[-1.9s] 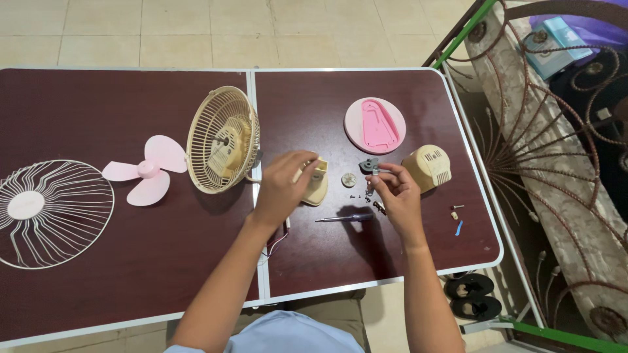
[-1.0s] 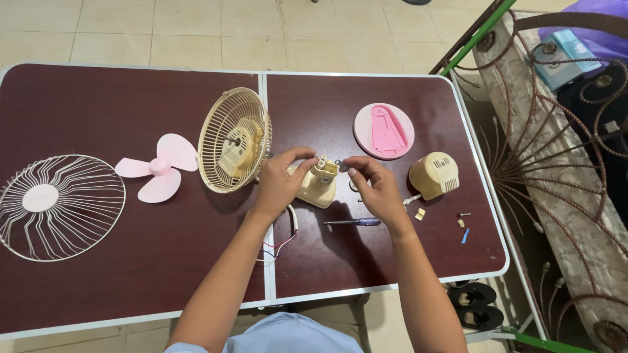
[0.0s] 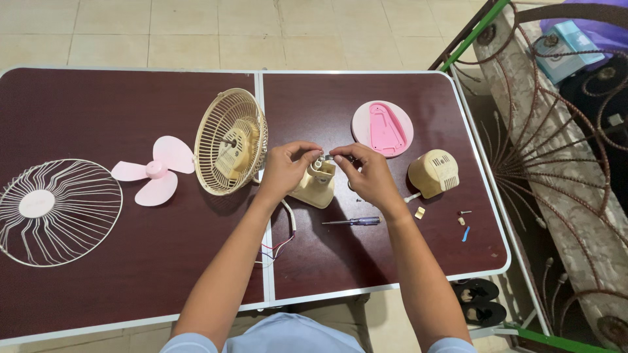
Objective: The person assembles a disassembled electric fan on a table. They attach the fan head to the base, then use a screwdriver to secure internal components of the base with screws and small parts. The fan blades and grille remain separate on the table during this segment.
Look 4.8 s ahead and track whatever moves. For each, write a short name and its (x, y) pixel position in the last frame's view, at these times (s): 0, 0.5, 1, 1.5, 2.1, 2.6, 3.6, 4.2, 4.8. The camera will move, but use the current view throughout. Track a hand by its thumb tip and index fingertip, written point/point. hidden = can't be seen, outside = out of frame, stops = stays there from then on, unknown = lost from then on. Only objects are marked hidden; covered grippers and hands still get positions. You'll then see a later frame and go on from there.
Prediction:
left hand: (317, 153)/(319, 149) (317, 154)/(320, 148) (310, 159)/(321, 150) (315, 163)/(323, 151) (318, 171)/(321, 157) (318, 163)/(321, 153) (316, 159)/(322, 150) (315, 160)/(322, 152) (325, 173)/(324, 153)

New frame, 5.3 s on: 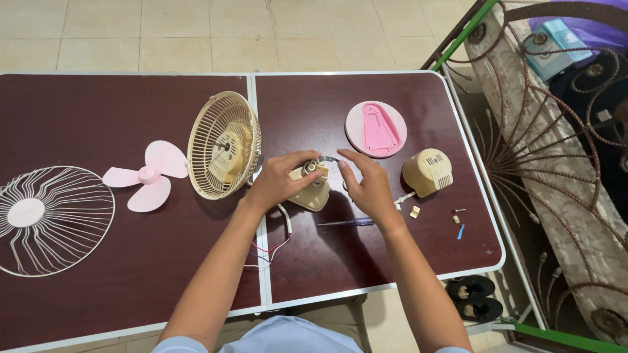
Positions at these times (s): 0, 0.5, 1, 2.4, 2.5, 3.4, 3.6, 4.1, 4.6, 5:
cream plastic fan base stand: (311, 189) (311, 189) (312, 189) (311, 189) (311, 189) (311, 190) (311, 190) (311, 190) (312, 188) (308, 160)
curved metal link arm: (329, 159) (331, 158) (333, 158) (330, 159) (330, 160) (320, 167) (334, 137) stops
blue-handled screwdriver: (347, 223) (346, 223) (350, 216) (353, 143) (352, 142) (328, 146) (334, 144) (366, 144) (350, 203) (347, 215)
right hand: (343, 166)/(341, 155) (352, 228)/(351, 214) (360, 222)/(357, 213) (356, 141)/(361, 123) (354, 143)/(358, 119) (326, 141)/(335, 114) (334, 140)/(342, 114) (364, 135)/(377, 109) (340, 190)/(341, 166) (335, 199)/(336, 176)

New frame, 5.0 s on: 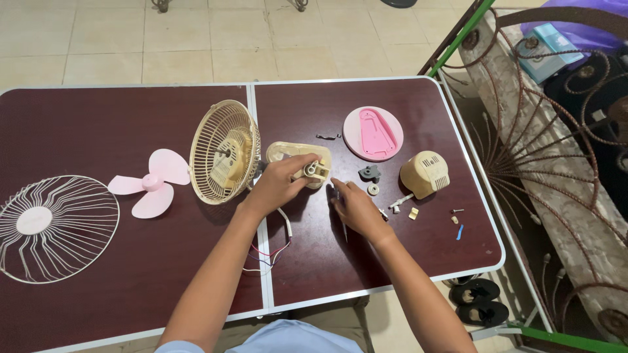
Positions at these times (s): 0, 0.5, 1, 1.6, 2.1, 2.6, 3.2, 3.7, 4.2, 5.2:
cream plastic fan base stand: (304, 163) (300, 151) (300, 141) (316, 151) (313, 161) (312, 160) (314, 143) (324, 142) (329, 139) (314, 152)
left hand: (310, 180)/(317, 156) (315, 183)/(322, 160) (317, 184)/(331, 173) (325, 202)/(340, 198) (331, 197)/(337, 190) (328, 202)/(341, 195) (329, 191)/(340, 181) (331, 191)/(334, 171) (325, 191)/(332, 170) (325, 182)/(326, 168)
right hand: (333, 201)/(332, 179) (331, 200)/(332, 186) (347, 172)/(325, 178) (340, 177)/(327, 181) (340, 177)/(328, 181) (339, 176)/(327, 179) (345, 169)/(329, 173) (348, 165)/(333, 169) (343, 165)/(329, 168) (337, 167)/(329, 174)

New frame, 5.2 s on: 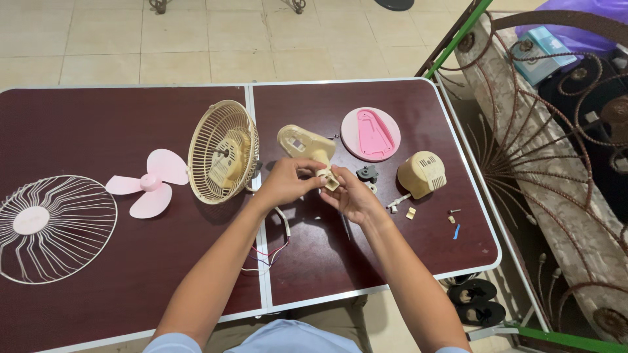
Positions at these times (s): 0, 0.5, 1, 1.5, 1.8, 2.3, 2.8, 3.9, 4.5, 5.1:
cream plastic fan base stand: (312, 152) (305, 148) (307, 142) (304, 143) (302, 144) (297, 136) (331, 136) (309, 160) (313, 184) (309, 187)
curved metal link arm: (333, 137) (333, 137) (333, 137) (333, 137) (333, 137) (333, 137) (333, 137) (333, 137) (333, 137) (315, 135)
left hand: (323, 182)/(324, 167) (325, 172)/(320, 158) (332, 178)/(318, 173) (331, 180)/(323, 163) (331, 179)/(322, 162) (327, 177)/(319, 159) (331, 187)/(336, 176) (323, 177)/(321, 160) (309, 169)/(312, 155) (312, 177)/(305, 152)
right hand: (335, 167)/(327, 174) (346, 161)/(331, 155) (339, 164)/(337, 147) (335, 161)/(332, 145) (332, 160)/(332, 144) (337, 165)/(326, 149) (352, 163)/(336, 161) (343, 164)/(344, 162) (330, 147)/(331, 134) (327, 144)/(327, 143)

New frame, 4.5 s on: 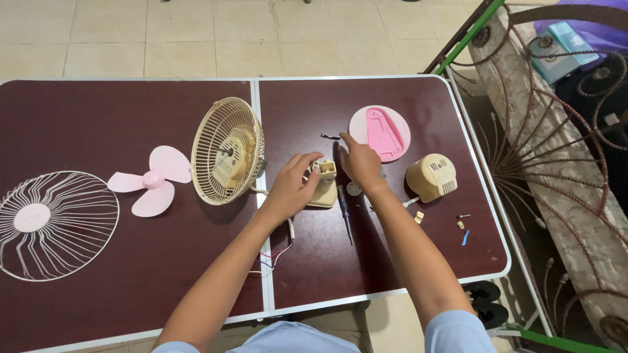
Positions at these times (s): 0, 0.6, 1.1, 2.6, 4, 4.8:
curved metal link arm: (332, 137) (326, 137) (322, 139) (313, 152) (323, 151) (324, 151)
right hand: (339, 148)/(341, 133) (335, 144)/(336, 143) (329, 145)/(324, 149) (322, 200)/(326, 171) (317, 197)/(322, 186) (312, 198)/(323, 183)

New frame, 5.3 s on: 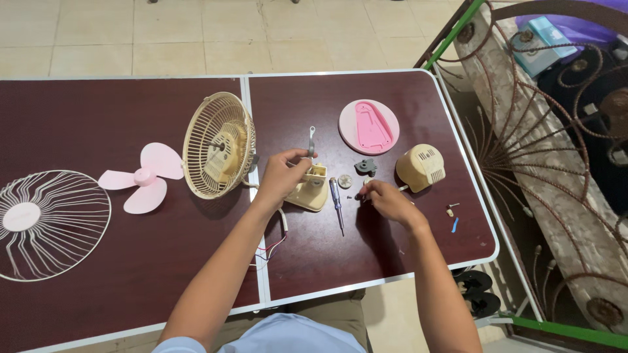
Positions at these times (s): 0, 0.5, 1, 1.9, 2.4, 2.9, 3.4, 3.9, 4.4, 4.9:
small dark screw: hidden hidden hidden (364, 199) (364, 199) (361, 198) (358, 193) (358, 181) (320, 160) (309, 157)
right hand: (372, 193)/(363, 193) (375, 187)/(379, 179) (363, 203)/(361, 190) (373, 209)/(377, 198) (371, 208)/(375, 195) (361, 202)/(366, 198) (361, 198)/(359, 192) (359, 186)/(360, 179) (322, 168)/(321, 159) (312, 165)/(309, 157)

